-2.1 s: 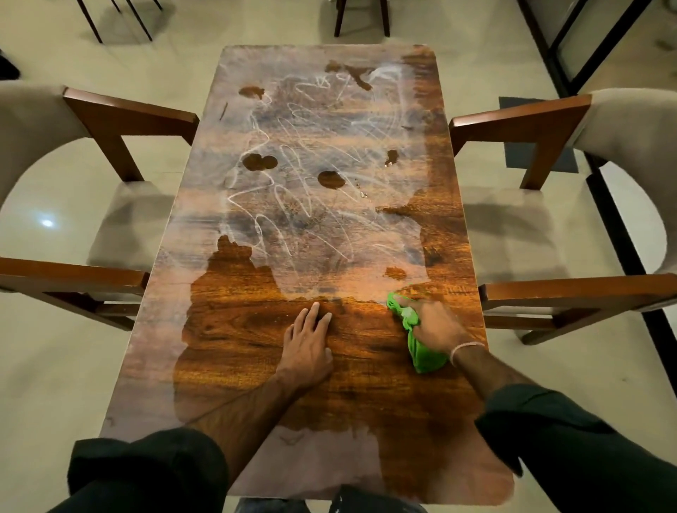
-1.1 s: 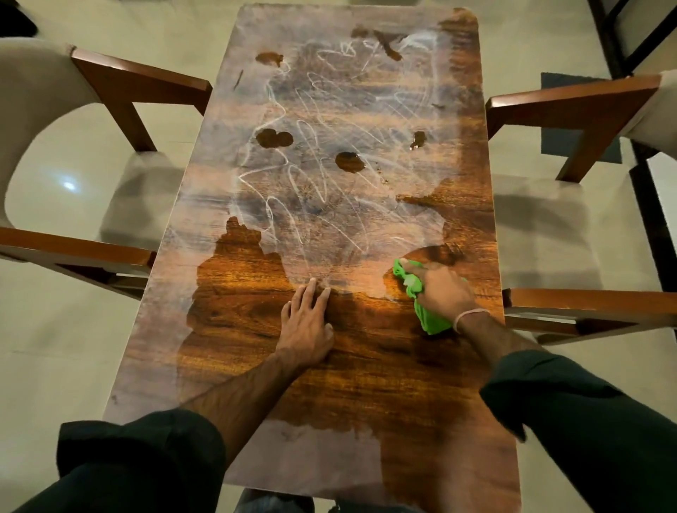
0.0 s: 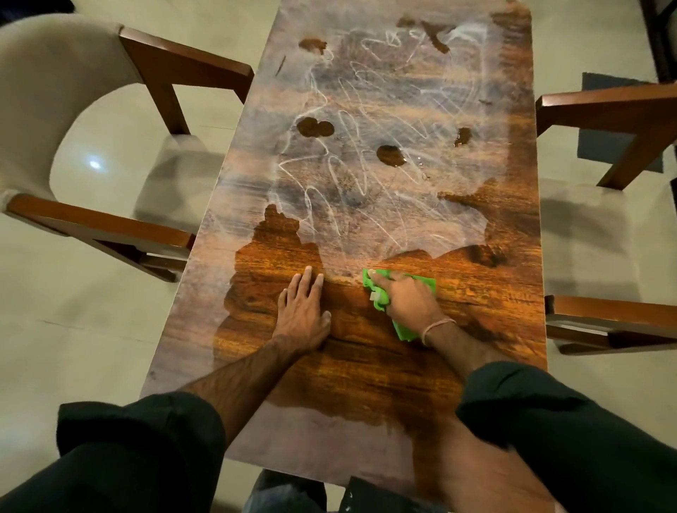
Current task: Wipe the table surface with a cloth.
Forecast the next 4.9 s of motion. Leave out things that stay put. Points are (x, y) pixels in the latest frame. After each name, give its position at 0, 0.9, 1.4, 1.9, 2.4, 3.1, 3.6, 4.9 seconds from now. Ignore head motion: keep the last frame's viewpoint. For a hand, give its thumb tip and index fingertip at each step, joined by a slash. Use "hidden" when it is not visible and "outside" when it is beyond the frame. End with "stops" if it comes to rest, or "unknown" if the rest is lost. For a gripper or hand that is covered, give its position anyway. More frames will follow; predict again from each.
green cloth: (398, 300) (372, 255) (330, 257) (293, 258) (286, 262) (249, 260) (253, 238) (247, 207)
left hand: (328, 309)/(318, 271) (272, 297)/(275, 260) (250, 294)/(255, 258) (231, 303)/(230, 267) (208, 308)/(209, 270) (165, 290)/(195, 262) (187, 240)/(215, 216) (209, 205)/(222, 156)
right hand: (390, 299)/(373, 269) (358, 274)/(349, 240) (304, 268)/(308, 234) (273, 277)/(267, 248) (264, 276)/(268, 246) (235, 274)/(248, 247) (229, 235)/(255, 210) (221, 225)/(230, 195)

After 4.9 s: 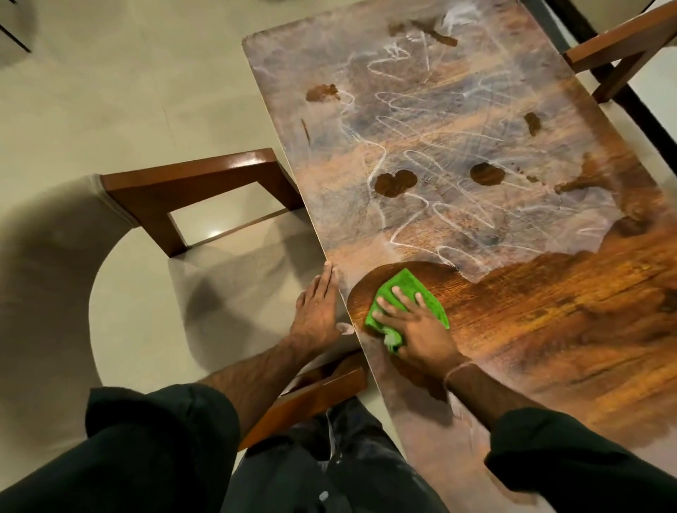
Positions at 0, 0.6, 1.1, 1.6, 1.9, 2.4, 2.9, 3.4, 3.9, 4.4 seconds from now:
green cloth: (406, 307) (400, 325) (399, 309) (374, 287) (378, 274) (426, 279) (462, 276) (474, 283) (471, 268) (466, 273)
left hand: (353, 326)/(332, 266) (352, 329)/(328, 266) (348, 326)/(327, 265) (329, 315)/(327, 259) (327, 316)/(326, 257) (353, 294)/(332, 249) (363, 297)/(351, 249) (363, 293)/(351, 248) (360, 284)/(351, 243) (359, 277)/(351, 237)
right hand: (393, 342)/(373, 304) (394, 372)/(366, 333) (383, 340)/(366, 300) (349, 317)/(340, 278) (354, 297)/(347, 257) (424, 311)/(404, 276) (435, 295)/(437, 254) (469, 312)/(462, 269) (460, 263)/(469, 237) (460, 271)/(459, 240)

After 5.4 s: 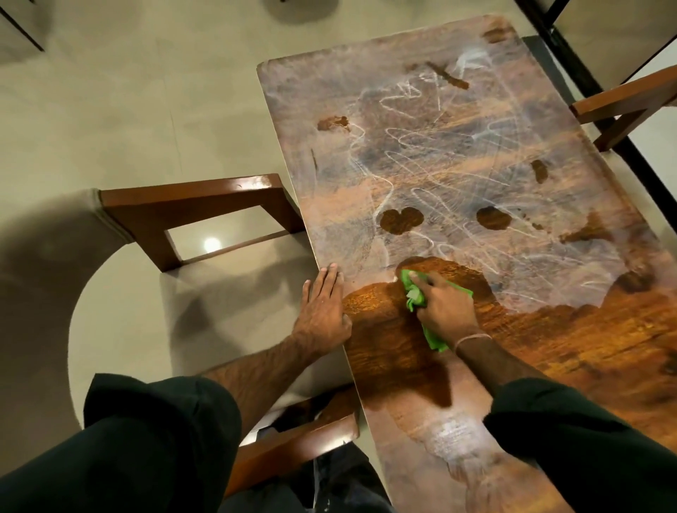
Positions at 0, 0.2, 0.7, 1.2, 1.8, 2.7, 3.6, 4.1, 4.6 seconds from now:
green cloth: (432, 306) (416, 299) (416, 299) (382, 287) (364, 281) (379, 266) (420, 255) (442, 252) (466, 289)
left hand: (346, 313)/(338, 268) (340, 313)/(330, 268) (339, 311)/(327, 267) (338, 304)/(321, 261) (319, 309)/(315, 255) (348, 281)/(313, 242) (367, 279)/(366, 238) (379, 277)/(379, 239) (393, 284)/(393, 244)
right hand: (421, 309)/(417, 273) (398, 305)/(395, 269) (407, 295)/(402, 262) (360, 301)/(359, 264) (342, 292)/(341, 257) (364, 265)/(360, 235) (409, 254)/(406, 223) (423, 248)/(432, 220) (457, 283)/(463, 252)

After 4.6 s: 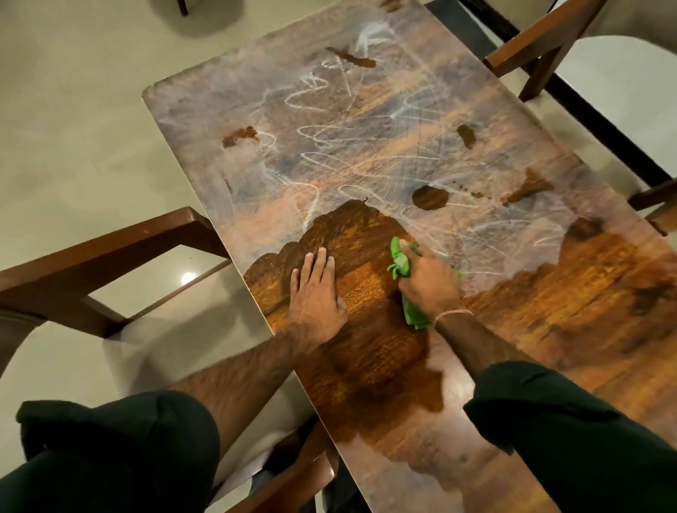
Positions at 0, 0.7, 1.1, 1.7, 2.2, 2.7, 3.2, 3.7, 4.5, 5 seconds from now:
green cloth: (417, 281) (434, 283) (389, 247) (354, 232) (309, 274) (304, 335) (51, 469) outside outside (72, 285)
left hand: (338, 296)/(329, 253) (341, 295)/(330, 253) (331, 289)/(318, 247) (309, 293)/(294, 252) (284, 335)/(272, 294) (227, 393)/(224, 341) outside outside outside (79, 246)/(133, 230)
right hand: (405, 278)/(405, 242) (423, 275)/(429, 247) (371, 243)/(371, 209) (336, 230)/(328, 201) (292, 292)/(272, 268) (287, 358)/(266, 335) (54, 470)/(58, 453) outside outside (80, 275)/(90, 273)

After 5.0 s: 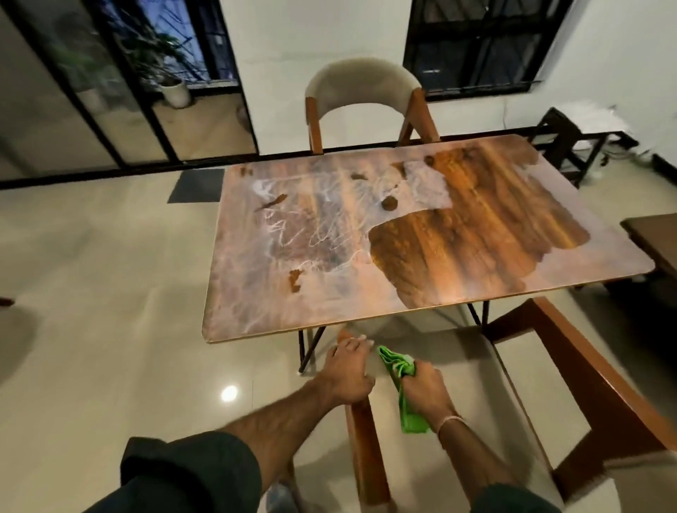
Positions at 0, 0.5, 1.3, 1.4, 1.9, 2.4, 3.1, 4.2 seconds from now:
green cloth: (405, 387) (359, 309) (366, 267) (376, 263) (368, 249) (376, 242) (367, 255) (330, 263)
left hand: (373, 374)/(371, 337) (325, 293)/(331, 266) (307, 262)/(313, 242) (306, 262)/(313, 243) (304, 263)/(313, 245) (302, 267)/(309, 240) (300, 268)/(307, 241) (298, 267)/(298, 241)
right hand: (402, 372)/(396, 375) (360, 299)/(354, 294) (346, 273)/(351, 255) (364, 267)/(366, 250) (356, 247)/(359, 233) (365, 245)/(364, 230) (350, 261)/(346, 250) (312, 274)/(305, 258)

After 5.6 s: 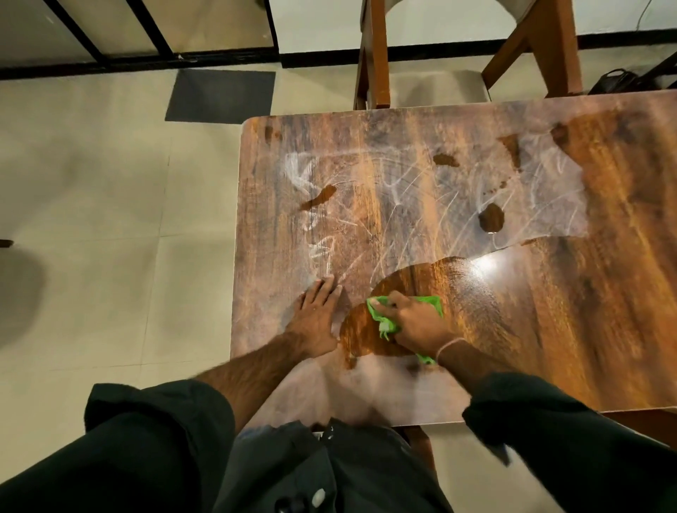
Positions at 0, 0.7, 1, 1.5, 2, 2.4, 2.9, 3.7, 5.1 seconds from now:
green cloth: (406, 320) (371, 329) (362, 337) (359, 328) (326, 336) (309, 323) (323, 307) (318, 289) (326, 258)
left hand: (344, 337)/(339, 282) (322, 339)/(310, 285) (315, 338)/(306, 286) (302, 338)/(292, 286) (282, 332)/(287, 284) (259, 324)/(283, 284) (275, 292)/(303, 260) (303, 249)/(332, 229) (309, 197)/(345, 199)
right hand: (395, 324)/(374, 299) (365, 342)/(340, 318) (352, 357)/(330, 331) (342, 322)/(338, 291) (309, 342)/(298, 314) (305, 318)/(311, 292) (322, 294)/(341, 275) (312, 279)/(329, 252) (315, 242)/(339, 233)

